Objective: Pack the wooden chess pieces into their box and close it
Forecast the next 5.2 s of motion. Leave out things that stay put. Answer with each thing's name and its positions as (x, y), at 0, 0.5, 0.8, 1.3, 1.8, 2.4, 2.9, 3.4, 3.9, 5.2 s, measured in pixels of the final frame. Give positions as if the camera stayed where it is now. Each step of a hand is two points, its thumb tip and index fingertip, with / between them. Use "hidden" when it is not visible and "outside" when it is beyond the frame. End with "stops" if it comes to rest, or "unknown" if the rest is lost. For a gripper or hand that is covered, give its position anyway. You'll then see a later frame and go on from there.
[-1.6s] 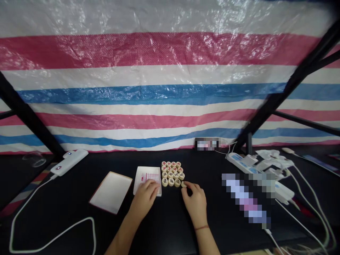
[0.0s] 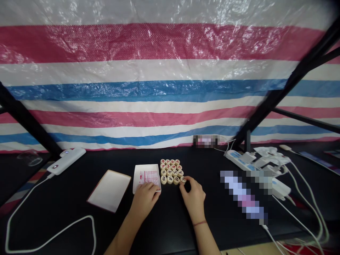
white box lid with red edges: (109, 191) (109, 191) (109, 191) (113, 189) (114, 182) (118, 180) stops
folded white chessboard sheet with red lines: (149, 178) (149, 178) (149, 178) (148, 176) (158, 181) (175, 199) (181, 198) (181, 198) (181, 198) (178, 198)
left hand: (158, 191)/(159, 192) (159, 191)/(160, 192) (153, 185)/(153, 178) (124, 201)/(123, 189) (133, 187)/(126, 175) (139, 185)/(137, 184) (144, 193)/(145, 198) (144, 194)/(144, 199) (145, 194)/(144, 200) (142, 186)/(145, 178)
right hand: (183, 182)/(184, 179) (182, 182)/(183, 178) (187, 181)/(189, 177) (148, 174)/(145, 170) (161, 176)/(159, 170) (174, 199)/(171, 195) (152, 195)/(152, 196) (151, 192)/(151, 195) (151, 193)/(152, 198) (184, 208)/(180, 195)

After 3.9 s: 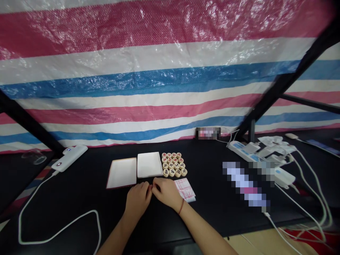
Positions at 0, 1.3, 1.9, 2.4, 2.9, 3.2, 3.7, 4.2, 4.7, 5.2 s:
white box base: (150, 164) (148, 166) (149, 179) (148, 180) (149, 179) (148, 179) (148, 180) (151, 178) stops
folded white chessboard sheet with red lines: (184, 190) (181, 190) (171, 183) (151, 174) (151, 176) (151, 176) (151, 176) (154, 175) (154, 179) (154, 179)
left hand: (148, 187)/(148, 192) (145, 179)/(147, 172) (139, 168)/(141, 165) (136, 171)/(138, 168) (137, 172)/(139, 168) (137, 173)/(139, 168) (133, 170)/(135, 167) (144, 172)/(150, 165) (142, 169)/(142, 160) (142, 169)/(142, 161)
right hand: (154, 186)/(155, 190) (187, 199)/(182, 187) (177, 188)/(173, 187) (148, 185)/(149, 180) (145, 190)/(148, 183) (145, 190)/(147, 181) (145, 191)/(147, 179) (147, 191)/(147, 180) (161, 157)/(162, 152) (163, 155)/(162, 153)

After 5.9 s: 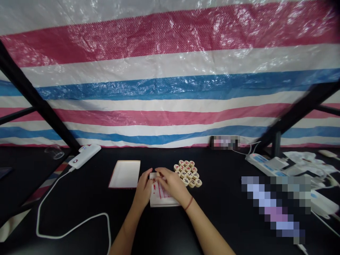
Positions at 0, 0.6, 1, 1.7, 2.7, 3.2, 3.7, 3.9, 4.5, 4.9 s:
round wooden chess piece, red character: (181, 162) (181, 162) (181, 162) (181, 162) hidden hidden hidden hidden (168, 165) (166, 170)
left hand: (150, 179)/(152, 170) (153, 180)/(154, 171) (153, 182)/(154, 170) (153, 182)/(157, 175) (154, 181)/(152, 175) (152, 179)/(150, 175) (151, 179)/(150, 173) (150, 180)/(150, 173) (163, 173)/(166, 162) (159, 177)/(161, 176)
right hand: (158, 177)/(153, 171) (158, 179)/(154, 179) (158, 181)/(152, 180) (172, 168)/(168, 167) (182, 160)/(180, 159) (181, 161)/(179, 159) (180, 163)/(178, 158) (181, 164)/(178, 158) (168, 165)/(168, 161) (165, 171)/(166, 169)

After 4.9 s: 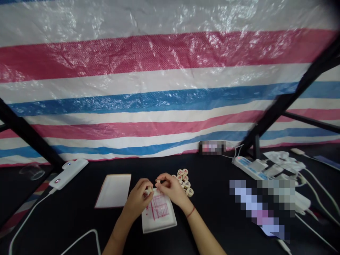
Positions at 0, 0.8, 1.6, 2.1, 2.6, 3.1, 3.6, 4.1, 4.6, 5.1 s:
round wooden chess piece, red character: (158, 182) (153, 190) stops
round wooden chess piece, red character: (180, 172) (180, 172) hidden hidden (180, 170) (175, 167) (171, 174) (165, 182) (158, 192) (158, 190)
left hand: (150, 190)/(153, 188) (152, 197)/(155, 185) (152, 195)/(156, 188) (152, 196)/(156, 188) (152, 195)/(156, 188) (152, 196)/(156, 188) (154, 194)/(156, 196) (157, 193)/(163, 192) (157, 195)/(162, 191) (147, 190)/(153, 187)
right hand: (156, 184)/(158, 180) (156, 195)/(154, 195) (177, 171)/(177, 167) (178, 171)/(178, 167) (181, 170)/(176, 170) (175, 169)/(172, 168) (161, 190)/(160, 193) (182, 172)/(179, 172) (180, 171)/(178, 170) (161, 195)/(158, 194)

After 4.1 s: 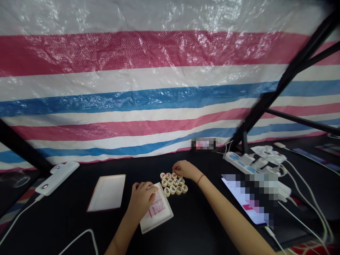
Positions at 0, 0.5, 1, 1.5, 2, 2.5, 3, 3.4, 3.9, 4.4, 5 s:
round wooden chess piece, red character: (159, 181) (152, 192) (152, 190) (156, 188) stops
round wooden chess piece, red character: (179, 169) (179, 169) (179, 169) (180, 169) (181, 169) (161, 186) (170, 176) (166, 181) hidden hidden hidden
left hand: (151, 193)/(158, 191) (151, 195)/(157, 191) (141, 190)/(148, 188) (152, 196)/(157, 187) (152, 195)/(158, 186) (157, 193)/(160, 181) (160, 195)/(162, 196) (156, 193)/(160, 193) (149, 195)/(152, 185) (149, 193)/(153, 184) (146, 188)/(147, 178)
right hand: (176, 171)/(174, 171) (174, 170)/(172, 169) (156, 194)/(152, 194) (179, 166)/(172, 160) (185, 172)/(176, 170) (156, 191)/(153, 184) (167, 180)/(167, 172) (166, 184)/(164, 179) (162, 192)/(159, 193) (163, 174)/(162, 170) (157, 173)/(157, 167)

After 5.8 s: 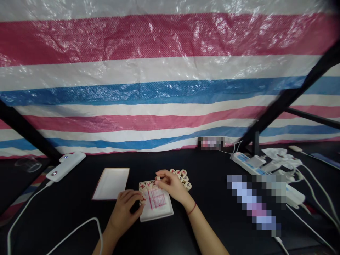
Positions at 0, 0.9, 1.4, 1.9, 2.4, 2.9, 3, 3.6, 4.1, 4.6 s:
round wooden chess piece, red character: (158, 178) (143, 194) (144, 193) hidden hidden hidden hidden hidden hidden hidden
round wooden chess piece, red character: (172, 171) (172, 171) (167, 174) (162, 176) (156, 179) (167, 195) (166, 198) (166, 188) (154, 195) hidden
left hand: (141, 203)/(143, 201) (136, 197)/(140, 195) (142, 177)/(146, 175) (142, 179)/(147, 177) (150, 188)/(153, 178) (146, 191)/(148, 192) (147, 193)/(148, 193) (151, 200)/(152, 198) (145, 189)/(149, 184) (143, 191)/(149, 183)
right hand: (155, 182)/(156, 175) (146, 198)/(142, 198) (170, 169)/(172, 168) (169, 171)/(168, 166) (149, 186)/(150, 178) (163, 196)/(164, 193) (164, 201)/(164, 198) (164, 191)/(164, 186) (157, 199)/(150, 195) (154, 197)/(148, 196)

